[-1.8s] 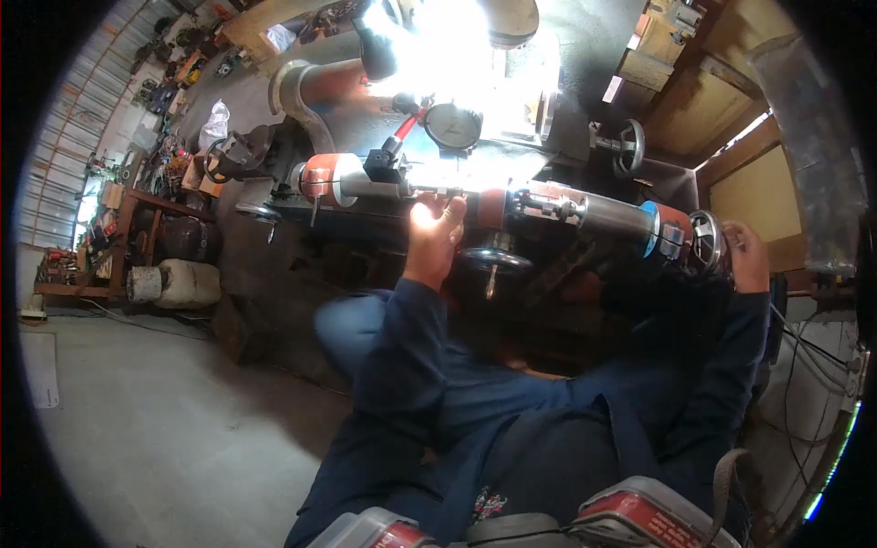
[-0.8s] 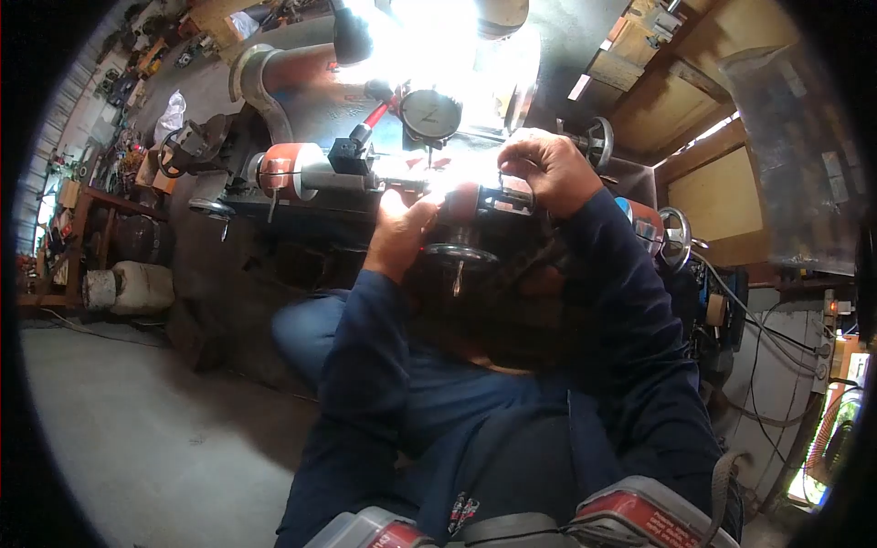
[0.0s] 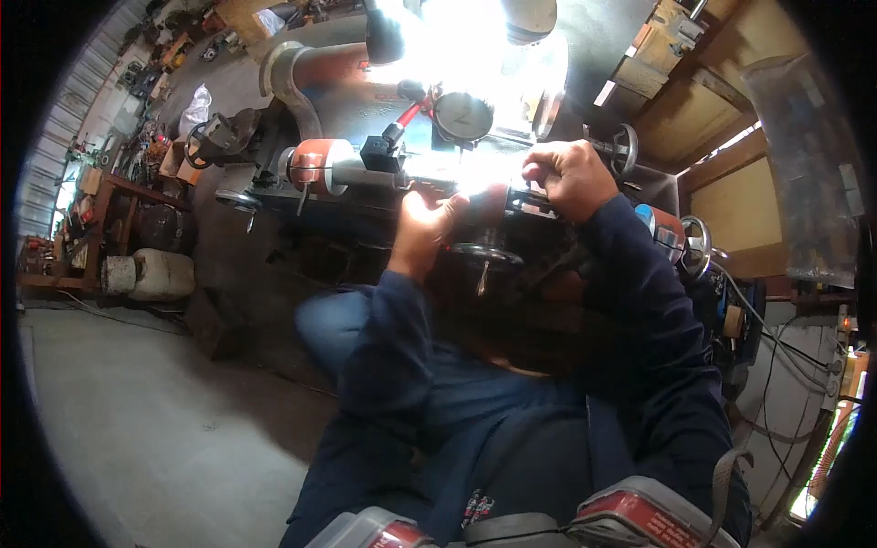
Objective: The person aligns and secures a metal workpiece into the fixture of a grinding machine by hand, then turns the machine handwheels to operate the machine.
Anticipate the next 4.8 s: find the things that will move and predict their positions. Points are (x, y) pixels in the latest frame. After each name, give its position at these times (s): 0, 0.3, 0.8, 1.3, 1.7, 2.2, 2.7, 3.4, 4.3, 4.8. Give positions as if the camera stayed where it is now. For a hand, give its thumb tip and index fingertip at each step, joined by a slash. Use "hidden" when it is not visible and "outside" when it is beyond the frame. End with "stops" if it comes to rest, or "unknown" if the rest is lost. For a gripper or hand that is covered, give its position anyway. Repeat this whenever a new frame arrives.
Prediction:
small hex key: (529, 169) (528, 169) (525, 149) hidden hidden hidden hidden hidden hidden hidden
left hand: (465, 196)/(458, 196) (463, 197)/(460, 186) (461, 196)/(459, 193) (454, 179)/(457, 197) (424, 179)/(443, 196) (435, 185)/(431, 189) (447, 187)/(438, 185) (441, 200)/(428, 193) (564, 291)/(558, 274) (564, 290)/(558, 274)
right hand: (536, 169)/(529, 165) (538, 170)/(527, 162) (544, 158)/(540, 155) (713, 240)/(713, 223) (677, 262)/(676, 252) (718, 251)/(714, 248) (696, 270)/(694, 268) (697, 279)/(698, 275) (699, 220)/(687, 221) (684, 254)/(676, 250)

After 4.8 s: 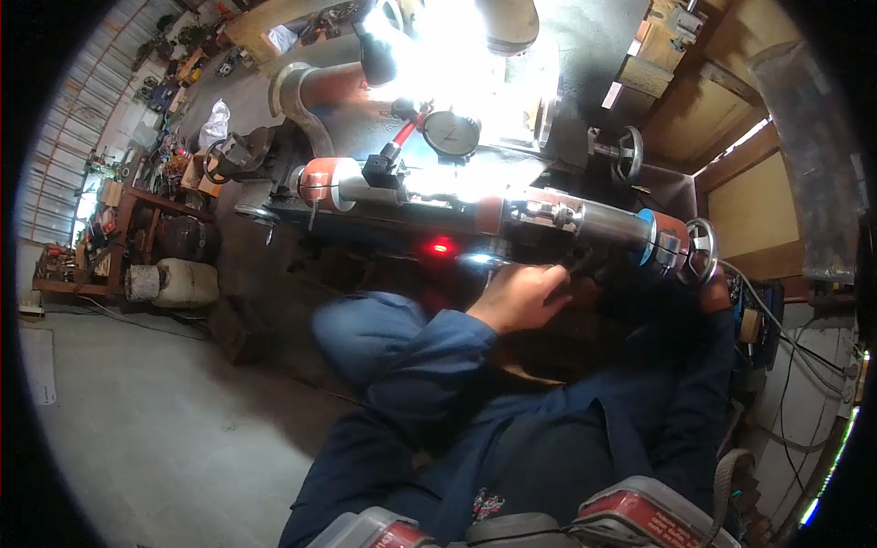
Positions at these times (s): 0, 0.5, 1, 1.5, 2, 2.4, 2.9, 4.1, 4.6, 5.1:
small hex key: hidden hidden hidden hidden (639, 165) (524, 176) (520, 186) (638, 169) hidden hidden
left hand: (566, 299)/(561, 282) (506, 240)/(501, 236) (441, 218)/(433, 213) (445, 209)/(435, 203) (461, 200)/(446, 197) (462, 214)/(448, 206) (460, 208)/(451, 207) (459, 211)/(461, 220) (422, 192)/(445, 214) (540, 266)/(520, 250)
right hand: (695, 258)/(688, 254) (693, 274)/(692, 262) (721, 272)/(716, 268) (722, 228)/(717, 231) (676, 201)/(664, 171) (536, 180)/(534, 176) (530, 184)/(526, 176) (646, 189)/(650, 176) (696, 244)/(696, 233) (720, 274)/(716, 272)

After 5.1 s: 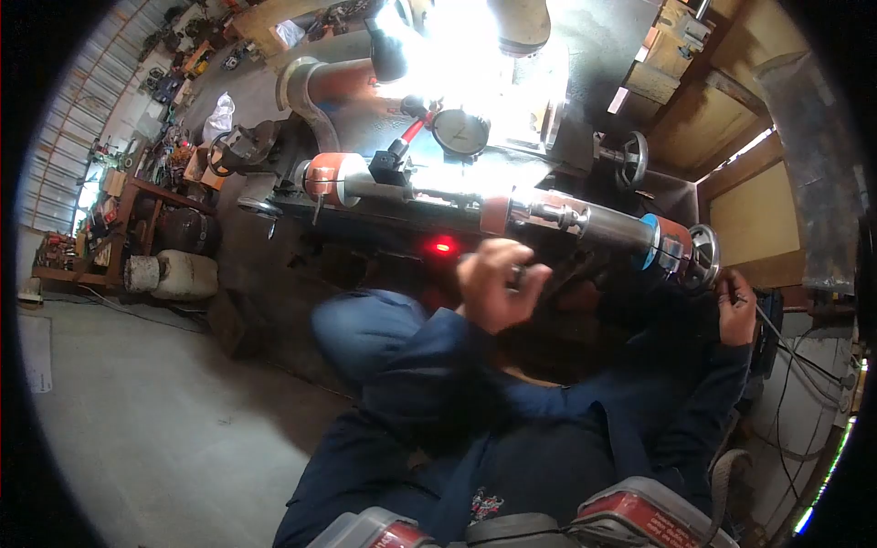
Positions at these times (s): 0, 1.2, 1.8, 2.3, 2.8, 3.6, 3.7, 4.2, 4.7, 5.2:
left hand: (545, 267)/(525, 251) (567, 278)/(559, 274) (565, 277)/(556, 271) (569, 278)/(557, 272) (566, 276)/(556, 272) (568, 279)/(558, 273) (568, 278)/(558, 273) (578, 290)/(569, 284) (564, 285)/(555, 278) (570, 283)/(562, 277)
right hand: (721, 280)/(717, 278) (725, 272)/(718, 273) (696, 252)/(687, 254) (720, 285)/(712, 278) (730, 243)/(719, 242) (697, 266)/(694, 256) (701, 270)/(698, 260) (713, 205)/(701, 184) (703, 286)/(704, 273) (728, 266)/(723, 266)

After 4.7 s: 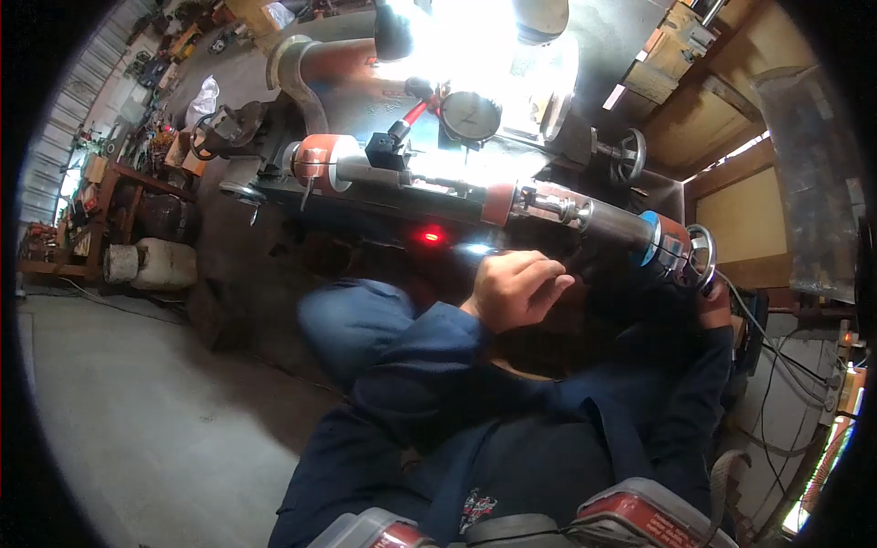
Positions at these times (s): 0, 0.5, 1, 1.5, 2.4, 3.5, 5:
small hex key: hidden hidden hidden (531, 140) (531, 163) (533, 170) hidden
left hand: (568, 279)/(558, 272) (573, 278)/(565, 271) (575, 279)/(567, 273) (574, 281)/(568, 274) (575, 278)/(567, 270) (576, 284)/(571, 272) (539, 307)/(556, 301)
right hand: (694, 284)/(695, 271) (722, 266)/(716, 265) (726, 232)/(726, 231) (552, 155)/(550, 149) (536, 163)/(535, 167) (544, 167)/(538, 161) (691, 285)/(687, 278)

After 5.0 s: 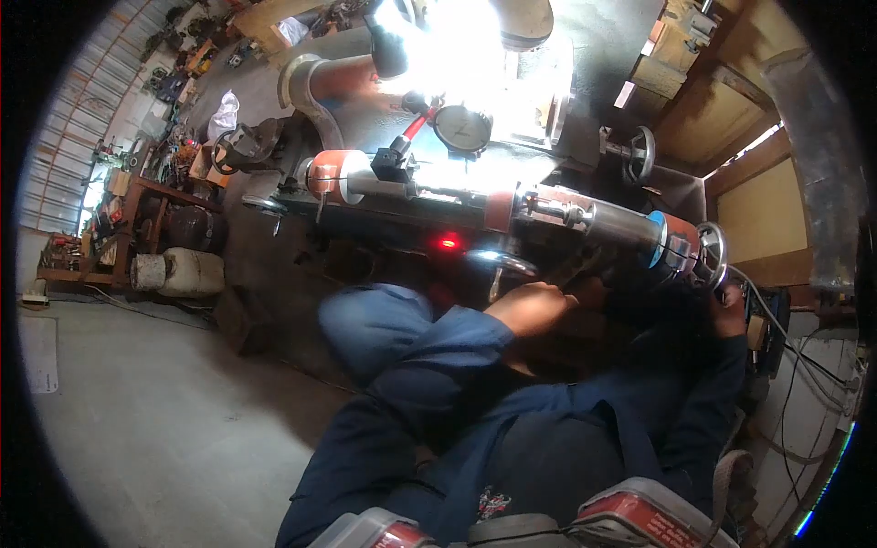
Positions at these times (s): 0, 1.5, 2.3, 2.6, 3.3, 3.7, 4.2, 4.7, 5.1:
left hand: (550, 311)/(567, 305) (569, 297)/(587, 288) stops
right hand: (706, 286)/(703, 279) (709, 283)/(706, 280) (727, 281)/(724, 269) (736, 251)/(730, 248) (707, 245)/(702, 243) (703, 267)/(697, 263) (709, 293)/(710, 282) (732, 273)/(725, 267) (739, 255)/(730, 253)

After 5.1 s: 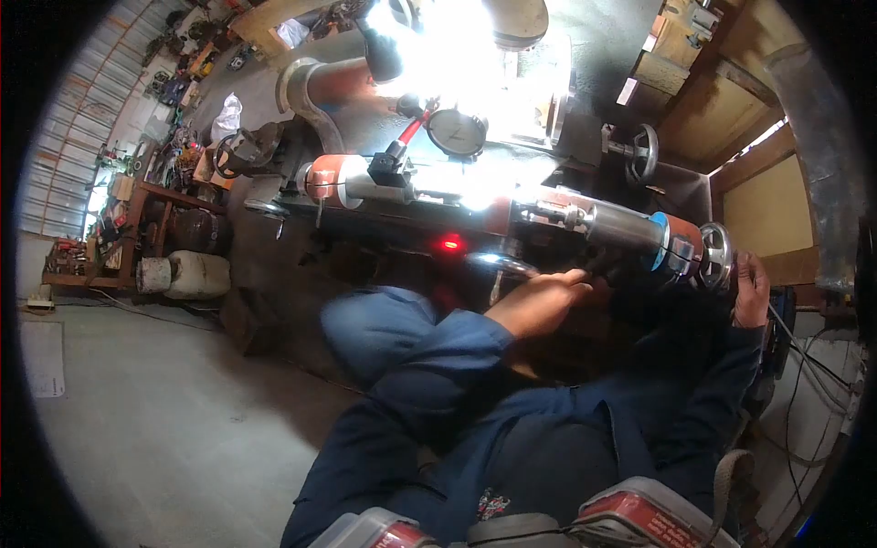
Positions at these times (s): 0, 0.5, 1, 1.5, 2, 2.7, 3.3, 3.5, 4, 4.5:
small hex key: hidden hidden hidden hidden hidden hidden hidden (678, 359) (559, 278) (449, 214)
left hand: (569, 297)/(589, 286) (571, 297)/(589, 288) (570, 299)/(591, 288) (566, 299)/(589, 287) (565, 301)/(584, 287) (569, 299)/(589, 285) (583, 321)/(598, 312) (641, 343)/(665, 313) (453, 211)/(451, 201) (465, 200)/(459, 197)
right hand: (744, 255)/(735, 253) (750, 247)/(751, 243) (616, 185)/(619, 173) (746, 258)/(744, 245) (734, 237)/(726, 228) (712, 267)/(707, 264) (757, 298)/(744, 291) (718, 351)/(686, 284) (724, 246)/(735, 226) (715, 265)/(730, 250)

